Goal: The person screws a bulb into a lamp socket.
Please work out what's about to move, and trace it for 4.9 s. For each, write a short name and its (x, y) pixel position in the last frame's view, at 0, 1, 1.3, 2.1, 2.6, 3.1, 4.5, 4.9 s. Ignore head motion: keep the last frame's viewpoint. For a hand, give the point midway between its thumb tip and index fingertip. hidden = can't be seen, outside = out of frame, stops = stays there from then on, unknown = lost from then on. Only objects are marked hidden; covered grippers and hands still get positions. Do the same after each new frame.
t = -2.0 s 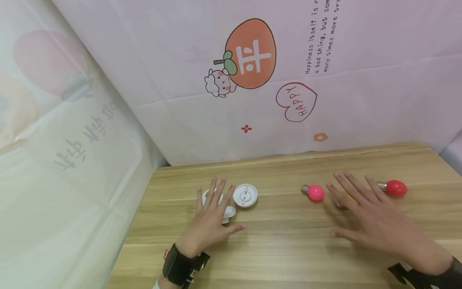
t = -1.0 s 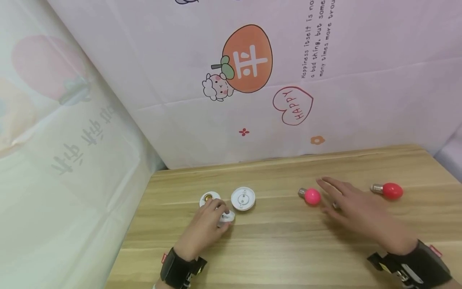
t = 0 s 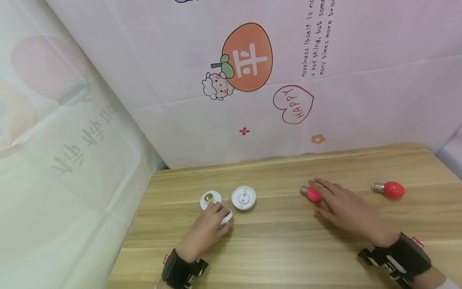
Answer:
white lamp socket: (224, 216) (241, 214) (248, 217) (258, 210) (264, 210) (272, 211) (277, 217) (277, 218)
left hand: (235, 219) (253, 214) (257, 216) (263, 205) (273, 196) (277, 196) (283, 200) (284, 202)

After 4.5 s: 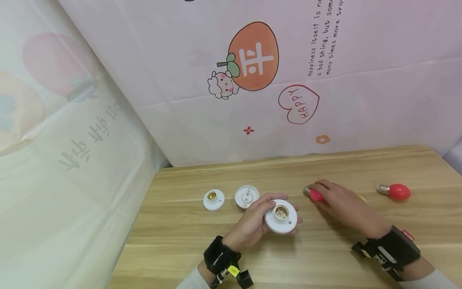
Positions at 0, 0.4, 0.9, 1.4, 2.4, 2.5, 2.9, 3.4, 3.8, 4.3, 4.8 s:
pink light bulb: (314, 193) (314, 191) (314, 187) (314, 186) (308, 189) (308, 189) (303, 196) (299, 202) (298, 204) (294, 210) (292, 211)
right hand: (316, 195) (315, 191) (315, 191) (312, 189) (310, 188) (310, 189) (304, 196) (300, 202) (299, 204) (296, 210) (295, 212)

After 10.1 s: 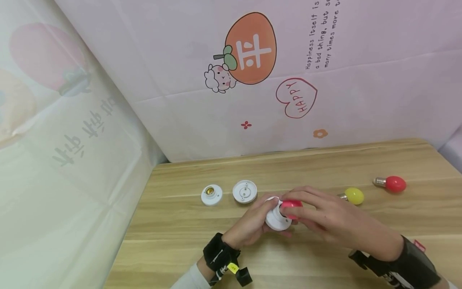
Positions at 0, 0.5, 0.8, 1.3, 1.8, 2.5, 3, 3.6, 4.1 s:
right hand: (291, 217) (290, 220) (292, 218) (292, 217) (296, 219) (298, 208) (293, 216) (290, 223) (291, 224)

